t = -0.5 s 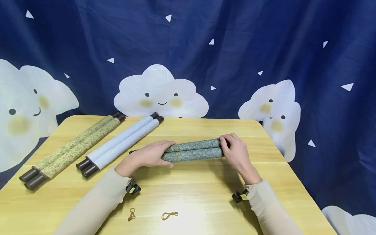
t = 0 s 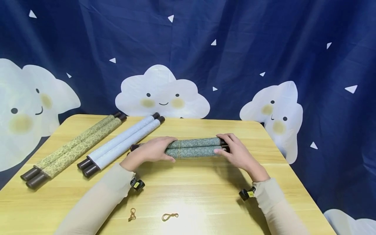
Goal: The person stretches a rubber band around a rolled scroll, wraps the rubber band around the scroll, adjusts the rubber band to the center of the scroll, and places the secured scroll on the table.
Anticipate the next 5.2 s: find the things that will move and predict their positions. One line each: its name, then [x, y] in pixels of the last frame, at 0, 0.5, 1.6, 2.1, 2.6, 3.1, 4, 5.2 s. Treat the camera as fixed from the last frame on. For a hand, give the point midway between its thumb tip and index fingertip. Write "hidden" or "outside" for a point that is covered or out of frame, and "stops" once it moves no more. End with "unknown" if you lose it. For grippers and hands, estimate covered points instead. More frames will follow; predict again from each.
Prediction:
tan rubber band: [170, 217] [170, 217] [170, 217] [170, 217] [170, 217] [170, 217] [170, 217] [182, 190]
left hand: [175, 150] [180, 146] [181, 144] [170, 141] [171, 155] [172, 170] [175, 187] [179, 192]
right hand: [215, 143] [217, 145] [215, 144] [216, 145] [204, 151] [187, 171] [174, 217] [183, 193]

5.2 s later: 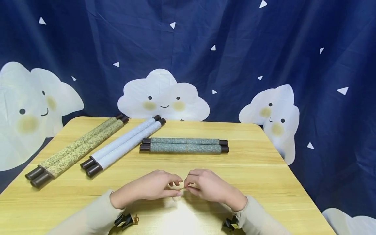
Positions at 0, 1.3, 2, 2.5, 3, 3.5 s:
tan rubber band: [183, 189] [184, 182] [183, 180] [183, 173] [181, 175] [186, 168]
left hand: [180, 190] [179, 184] [181, 182] [181, 173] [182, 179] [175, 172]
right hand: [184, 191] [187, 184] [184, 183] [185, 176] [183, 178] [190, 171]

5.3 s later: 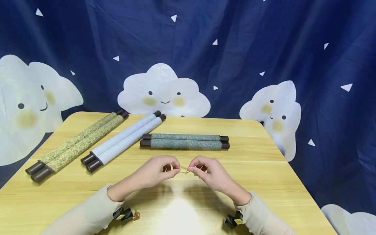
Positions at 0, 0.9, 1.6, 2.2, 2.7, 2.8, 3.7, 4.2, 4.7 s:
tan rubber band: [184, 170] [181, 169] [188, 162] [184, 181] [186, 179] [187, 178] [206, 165] [209, 159] [212, 157]
left hand: [178, 173] [174, 172] [174, 168] [183, 178] [180, 175] [180, 175] [180, 160] [168, 143] [157, 130]
right hand: [188, 171] [189, 168] [198, 158] [186, 175] [190, 177] [191, 176] [202, 159] [207, 153] [210, 150]

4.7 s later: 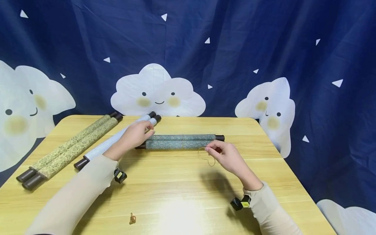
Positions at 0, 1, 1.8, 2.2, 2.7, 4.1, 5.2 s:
light blue scroll: [118, 142] [119, 141] [118, 141] [117, 140] [118, 140] [141, 156] [141, 155]
tan rubber band: [207, 157] [208, 152] [208, 151] [207, 152] [209, 151] [205, 140] [191, 136]
left hand: [152, 131] [146, 121] [141, 124] [142, 123] [143, 123] [173, 148] [174, 142]
right hand: [205, 150] [207, 148] [207, 148] [206, 148] [207, 146] [206, 136] [191, 150]

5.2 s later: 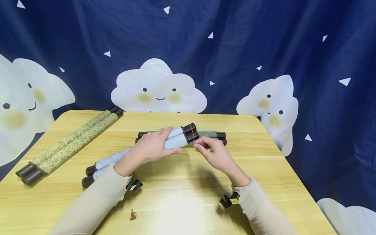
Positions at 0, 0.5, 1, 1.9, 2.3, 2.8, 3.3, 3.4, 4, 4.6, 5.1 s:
light blue scroll: [143, 153] [148, 160] [154, 164] [148, 160] [144, 157] [142, 154] [140, 157] [140, 157] [142, 161] stops
tan rubber band: [193, 134] [190, 146] [198, 150] [181, 147] [186, 144] [180, 147] [178, 151] [178, 151] [180, 152] [180, 149] [185, 145]
left hand: [176, 139] [181, 150] [188, 159] [182, 154] [178, 147] [176, 140] [175, 139] [176, 141] [180, 147] [178, 142] [181, 142]
right hand: [192, 148] [180, 160] [194, 137] [179, 157] [183, 167] [176, 179] [176, 187] [179, 182] [164, 190] [189, 174] [206, 149]

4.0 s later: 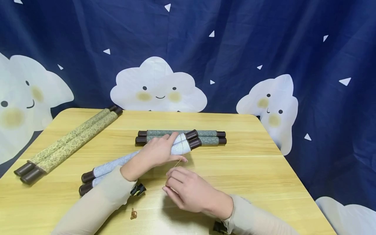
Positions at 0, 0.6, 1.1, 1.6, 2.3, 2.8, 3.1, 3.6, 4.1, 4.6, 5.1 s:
light blue scroll: [143, 161] [142, 159] [143, 159] [146, 160] [152, 162] [149, 162] [148, 160] [149, 160] [148, 160] [149, 161] [145, 164]
tan rubber band: [181, 151] [181, 148] [186, 144] [192, 150] [194, 161] [190, 161] [188, 159] [186, 154] [187, 153] [189, 153] [186, 157]
left hand: [181, 147] [179, 141] [181, 142] [186, 150] [189, 163] [186, 161] [186, 161] [185, 154] [186, 153] [187, 154] [191, 156]
right hand: [165, 190] [190, 173] [207, 148] [200, 150] [196, 159] [194, 162] [192, 165] [195, 147] [195, 138] [194, 142] [191, 146]

